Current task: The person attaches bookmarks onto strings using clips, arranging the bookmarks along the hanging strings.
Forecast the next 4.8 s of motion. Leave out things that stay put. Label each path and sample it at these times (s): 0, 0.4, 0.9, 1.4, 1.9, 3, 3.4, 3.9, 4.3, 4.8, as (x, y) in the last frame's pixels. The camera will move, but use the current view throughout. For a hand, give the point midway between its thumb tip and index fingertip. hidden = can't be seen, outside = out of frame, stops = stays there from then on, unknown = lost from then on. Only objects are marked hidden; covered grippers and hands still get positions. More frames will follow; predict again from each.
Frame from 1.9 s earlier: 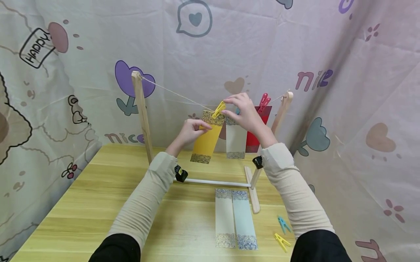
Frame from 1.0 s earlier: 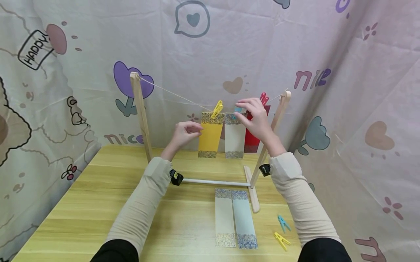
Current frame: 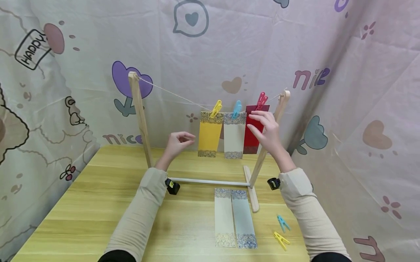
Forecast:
left hand: (189, 140) (191, 144) (193, 151) (198, 162) (203, 170) (209, 182) (211, 188) (213, 193) (215, 197) (219, 206)
right hand: (245, 120) (252, 129) (256, 144) (260, 158) (263, 168) (267, 195) (266, 204) (268, 214) (270, 220) (270, 230)

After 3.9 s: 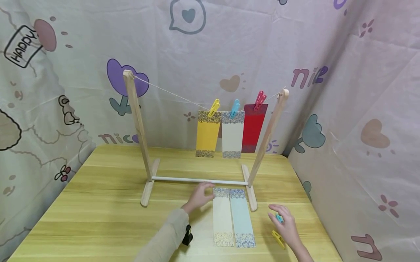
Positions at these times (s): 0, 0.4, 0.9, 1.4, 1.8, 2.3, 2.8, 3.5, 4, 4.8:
yellow clip: (278, 238) (278, 238) (279, 237) (279, 236) (280, 236) (280, 236) (280, 235) (279, 232) (277, 228) (272, 225)
left hand: (211, 193) (213, 197) (217, 205) (216, 208) (216, 212) (216, 213) (215, 209) (215, 203) (213, 202) (209, 199)
right hand: (267, 214) (268, 219) (268, 230) (272, 236) (273, 238) (273, 238) (273, 239) (274, 233) (273, 230) (269, 226)

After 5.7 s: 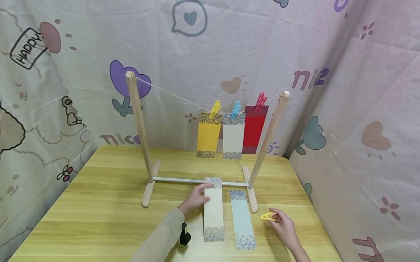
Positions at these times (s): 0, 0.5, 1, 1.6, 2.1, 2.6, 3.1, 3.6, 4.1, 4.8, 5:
cream bookmark: (213, 209) (212, 208) (209, 205) (206, 201) (205, 198) (201, 195) (197, 191) (192, 185) (189, 178) (186, 166) (184, 162)
yellow clip: (268, 217) (265, 208) (259, 195) (252, 184) (244, 174) (239, 159) (232, 151) (224, 138) (219, 126) (212, 110) (210, 108)
left hand: (208, 194) (208, 192) (205, 190) (201, 186) (200, 183) (196, 181) (192, 176) (187, 170) (183, 166) (178, 154) (177, 151)
right hand: (266, 218) (263, 210) (257, 198) (251, 185) (242, 174) (239, 161) (233, 151) (225, 138) (218, 123) (211, 107) (210, 104)

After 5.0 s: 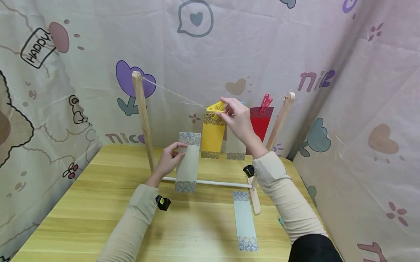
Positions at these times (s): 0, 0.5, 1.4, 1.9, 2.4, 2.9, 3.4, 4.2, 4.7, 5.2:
cream bookmark: (188, 162) (184, 152) (184, 139) (186, 136) (187, 133) (186, 132) (186, 132) (192, 132) stops
yellow clip: (215, 108) (208, 103) (200, 97) (199, 101) (199, 103) (197, 103) stops
left hand: (181, 150) (177, 141) (178, 129) (180, 126) (181, 122) (180, 121) (180, 122) (175, 125) (171, 127) (170, 132)
right hand: (214, 105) (206, 100) (199, 93) (198, 97) (196, 97) (194, 98) (193, 96) (207, 97) (226, 98) (238, 105)

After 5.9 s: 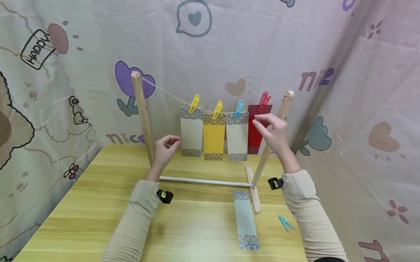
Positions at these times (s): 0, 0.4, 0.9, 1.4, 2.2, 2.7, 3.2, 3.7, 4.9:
left hand: (175, 140) (179, 146) (185, 153) (191, 160) (200, 171) (206, 178) (212, 185) (219, 194) (237, 208)
right hand: (252, 120) (257, 128) (262, 138) (266, 150) (273, 167) (273, 175) (275, 187) (276, 199) (279, 222)

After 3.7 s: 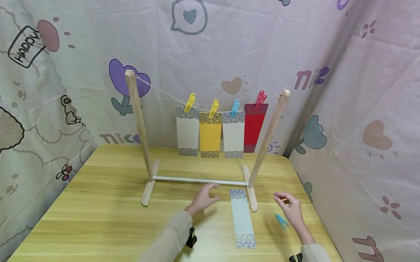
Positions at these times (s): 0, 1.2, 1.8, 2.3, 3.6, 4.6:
left hand: (216, 194) (233, 207) (233, 210) (232, 211) (233, 210) (232, 208)
right hand: (272, 198) (275, 220) (277, 222) (280, 225) stops

